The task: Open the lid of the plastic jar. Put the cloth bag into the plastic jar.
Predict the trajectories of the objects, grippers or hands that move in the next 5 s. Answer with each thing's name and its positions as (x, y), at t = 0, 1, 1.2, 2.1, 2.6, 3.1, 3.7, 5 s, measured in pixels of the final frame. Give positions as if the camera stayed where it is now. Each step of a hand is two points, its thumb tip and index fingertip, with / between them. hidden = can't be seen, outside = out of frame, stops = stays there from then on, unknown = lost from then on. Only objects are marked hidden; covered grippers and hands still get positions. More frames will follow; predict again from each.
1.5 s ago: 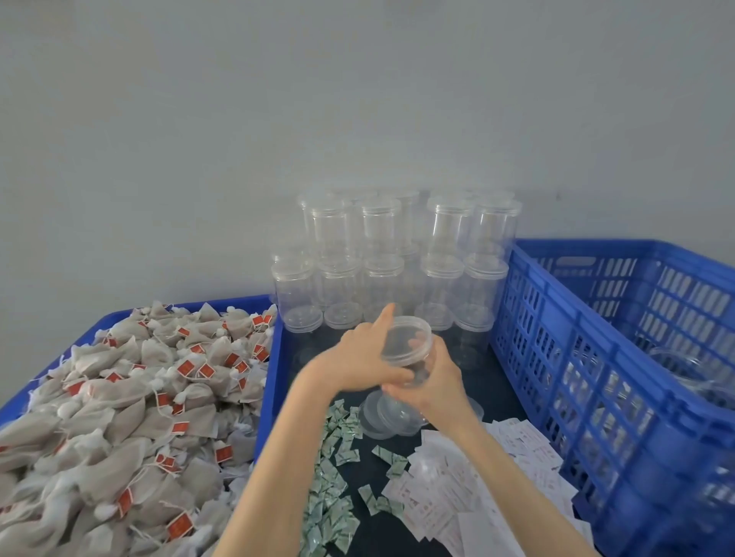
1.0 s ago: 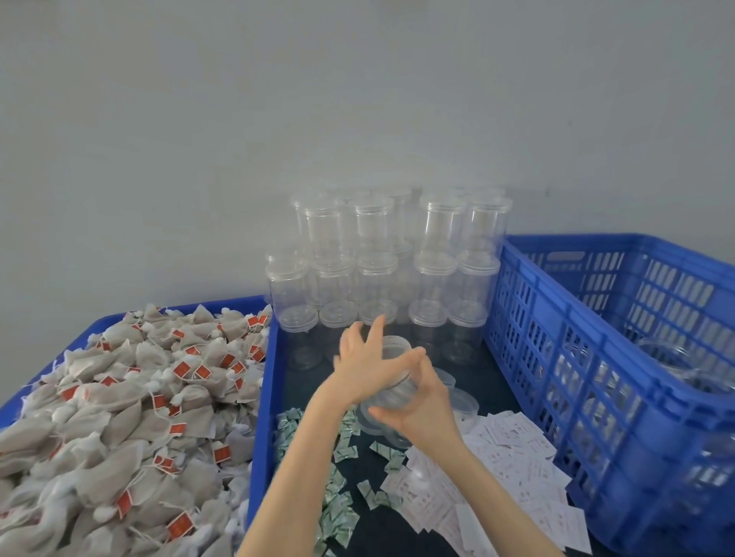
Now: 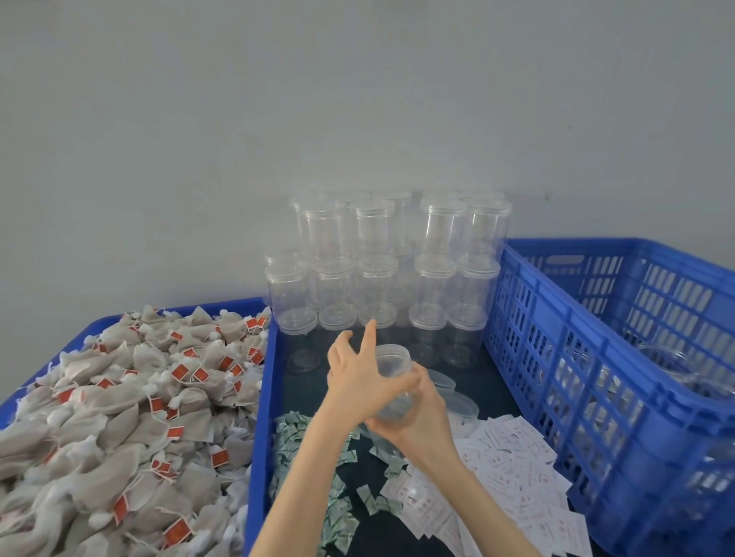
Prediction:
clear plastic jar: (392, 385) (384, 413) (390, 411) (424, 412) (415, 413) (365, 396) (312, 446) (299, 452)
clear round jar lid: (388, 359) (381, 385) (375, 350) (379, 382) (374, 381) (370, 383) (363, 385) (363, 385)
cloth bag with red tag: hidden hidden hidden hidden hidden hidden (232, 436) (277, 382)
left hand: (420, 370)/(374, 315) (399, 413)/(381, 355) (401, 363)/(365, 327) (388, 373)/(368, 378) (378, 372)/(374, 385) (335, 321)/(333, 317) (229, 434)/(236, 423) (263, 367)/(274, 359)
right hand: (358, 417)/(389, 372) (359, 450)/(386, 390) (366, 447)/(397, 386) (400, 441)/(428, 385) (391, 442)/(417, 386) (336, 424)/(369, 367) (293, 481)/(316, 417) (273, 494)/(303, 420)

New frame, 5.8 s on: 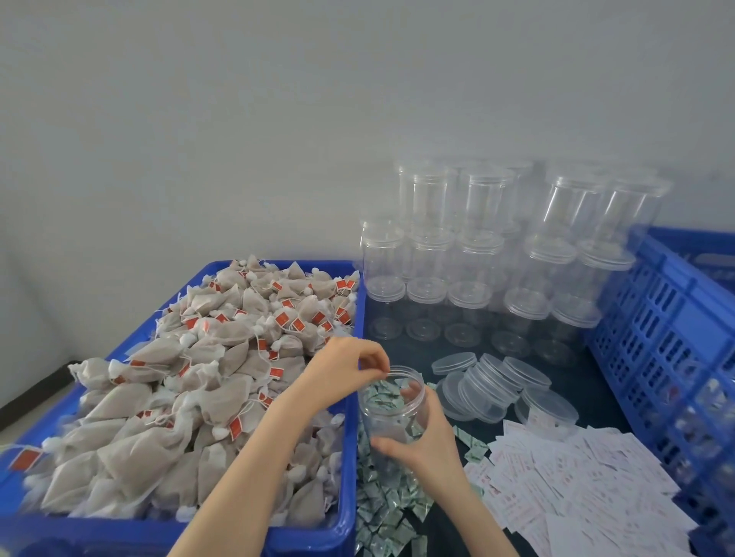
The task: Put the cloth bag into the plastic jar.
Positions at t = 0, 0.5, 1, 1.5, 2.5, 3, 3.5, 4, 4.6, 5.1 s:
cloth bag with red tag: hidden hidden (234, 336) (313, 316) (405, 409) (406, 417) (406, 420) stops
cloth bag with red tag: hidden hidden hidden hidden hidden hidden (287, 330) (333, 333) (395, 388) (387, 398)
left hand: (386, 373)/(392, 373) (293, 335)/(281, 301) (259, 340)/(257, 332) (309, 293)/(315, 286) (395, 362)/(405, 358) (310, 379)/(313, 371) (297, 347)/(302, 339) (325, 313)/(328, 315) (399, 373)/(406, 365) (337, 330)/(340, 314)

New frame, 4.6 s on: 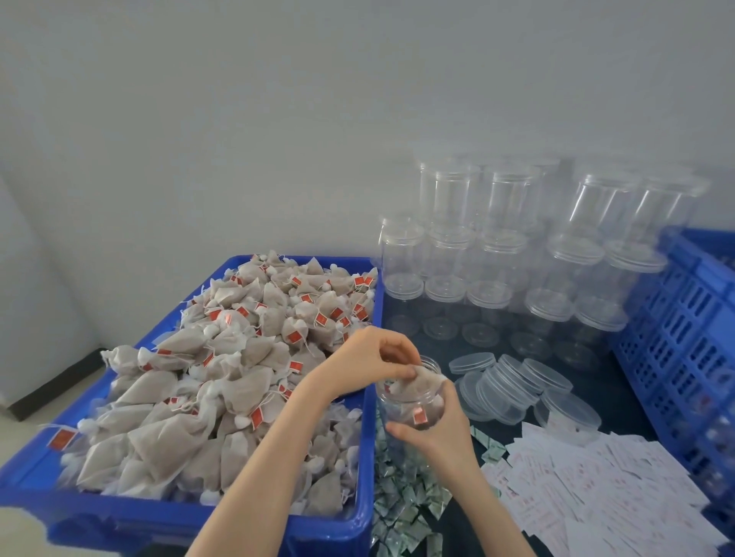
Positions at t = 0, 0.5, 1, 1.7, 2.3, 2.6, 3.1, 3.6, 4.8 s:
clear plastic jar: (411, 401) (408, 402) (407, 405) (409, 404) (412, 409) (413, 404) (411, 401) (413, 402) (432, 410)
cloth bag with red tag: (413, 385) (405, 395) (403, 397) hidden hidden hidden hidden hidden hidden
cloth bag with red tag: hidden hidden (293, 334) (411, 384) (419, 400) (417, 396) (416, 392) hidden hidden
cloth bag with red tag: hidden hidden hidden hidden hidden hidden (335, 332) (417, 379) (437, 403)
left hand: (418, 370)/(426, 363) (355, 326)/(358, 310) (308, 335)/(302, 309) (416, 378)/(414, 357) (416, 387)/(429, 380) (319, 354)/(320, 347) (330, 323)/(336, 311) (415, 369)/(430, 373) (421, 381)/(429, 382)
right hand: (385, 434)/(414, 379) (384, 437)/(413, 381) (381, 437)/(413, 381) (384, 435)/(414, 379) (387, 443)/(418, 380) (390, 438)/(422, 379) (385, 433)/(421, 373) (388, 433)/(419, 374) (403, 443)/(434, 384)

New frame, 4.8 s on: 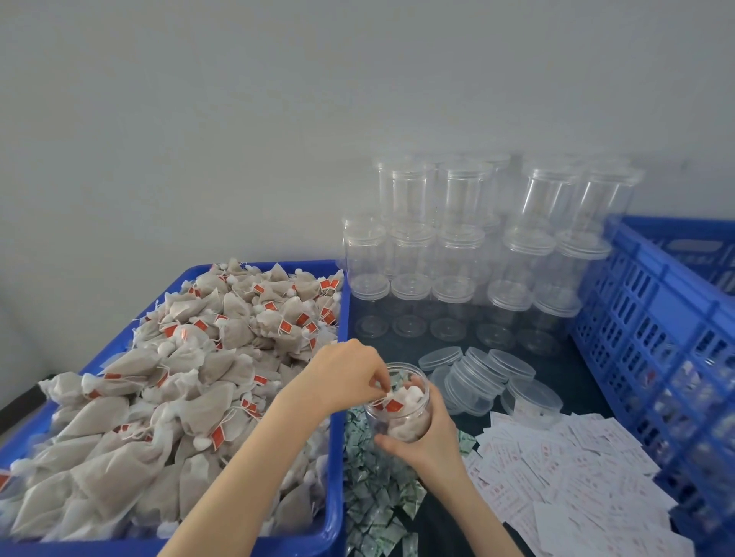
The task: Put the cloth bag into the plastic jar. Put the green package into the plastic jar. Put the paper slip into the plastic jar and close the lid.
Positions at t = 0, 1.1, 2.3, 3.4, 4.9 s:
clear plastic jar: (400, 410) (457, 413) (472, 417) (548, 429) (591, 429)
cloth bag with red tag: (404, 403) (461, 405) (476, 408) (553, 425) (597, 425)
small green packet: hidden (406, 383) (479, 387) (531, 448) (573, 447)
left hand: (387, 382)/(396, 383) (395, 397)/(397, 390) (468, 388)/(471, 376) (509, 368)/(515, 371) (511, 424)/(511, 419)
right hand: (372, 447)/(401, 384) (429, 443)/(463, 387) (442, 444)/(476, 392) (513, 468)/(551, 406) (553, 457)/(600, 409)

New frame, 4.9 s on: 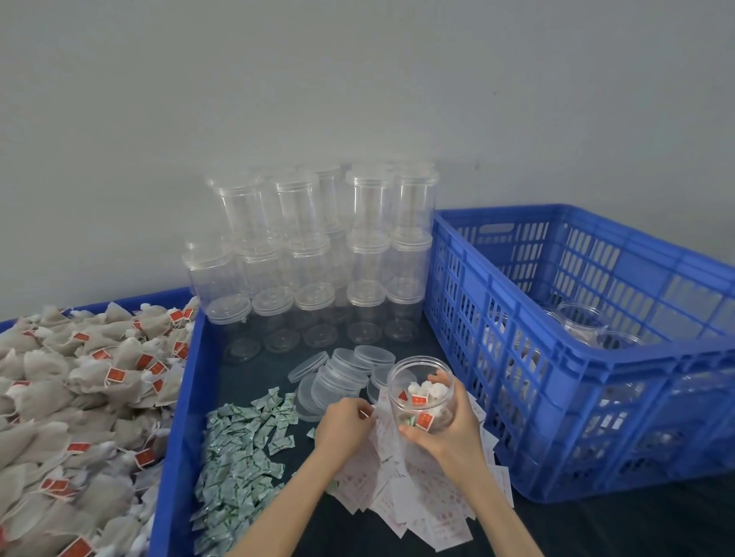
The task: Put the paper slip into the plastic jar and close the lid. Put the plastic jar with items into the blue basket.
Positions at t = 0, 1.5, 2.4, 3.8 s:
clear plastic jar: (421, 400) (403, 399) (399, 377) (472, 205)
cloth bag with red tag: (425, 395) (411, 394) (404, 372) (476, 197)
white paper slip: (374, 418) (394, 385) (389, 384) (455, 203)
left hand: (371, 413)/(373, 409) (377, 376)/(381, 384) (410, 388)/(385, 319) (405, 330)/(416, 311)
right hand: (396, 434)/(426, 380) (372, 438)/(400, 378) (372, 417)/(400, 353) (453, 158)/(483, 166)

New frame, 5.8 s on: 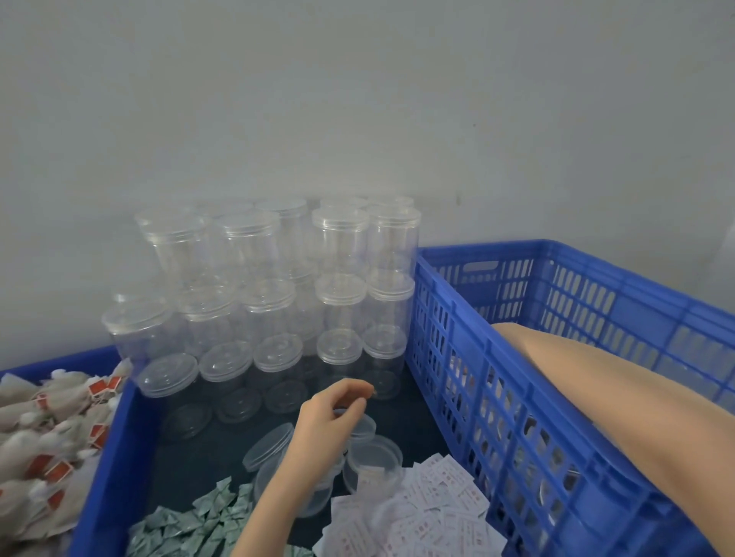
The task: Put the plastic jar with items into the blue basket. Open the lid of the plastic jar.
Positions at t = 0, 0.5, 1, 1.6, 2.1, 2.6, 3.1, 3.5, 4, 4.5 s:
clear plastic jar with lid: (188, 255) (188, 255) (188, 255) (188, 255) (188, 255) (182, 257) (135, 242) (247, 318) (260, 414) (274, 409)
left hand: (362, 398)/(376, 391) (317, 388)/(331, 375) (259, 364)/(264, 343) (161, 307)/(95, 279) (214, 274)/(132, 255) (204, 272)/(148, 259) (169, 260)/(97, 246) (248, 348)/(210, 301) (247, 413)/(223, 323) (294, 381)/(251, 346)

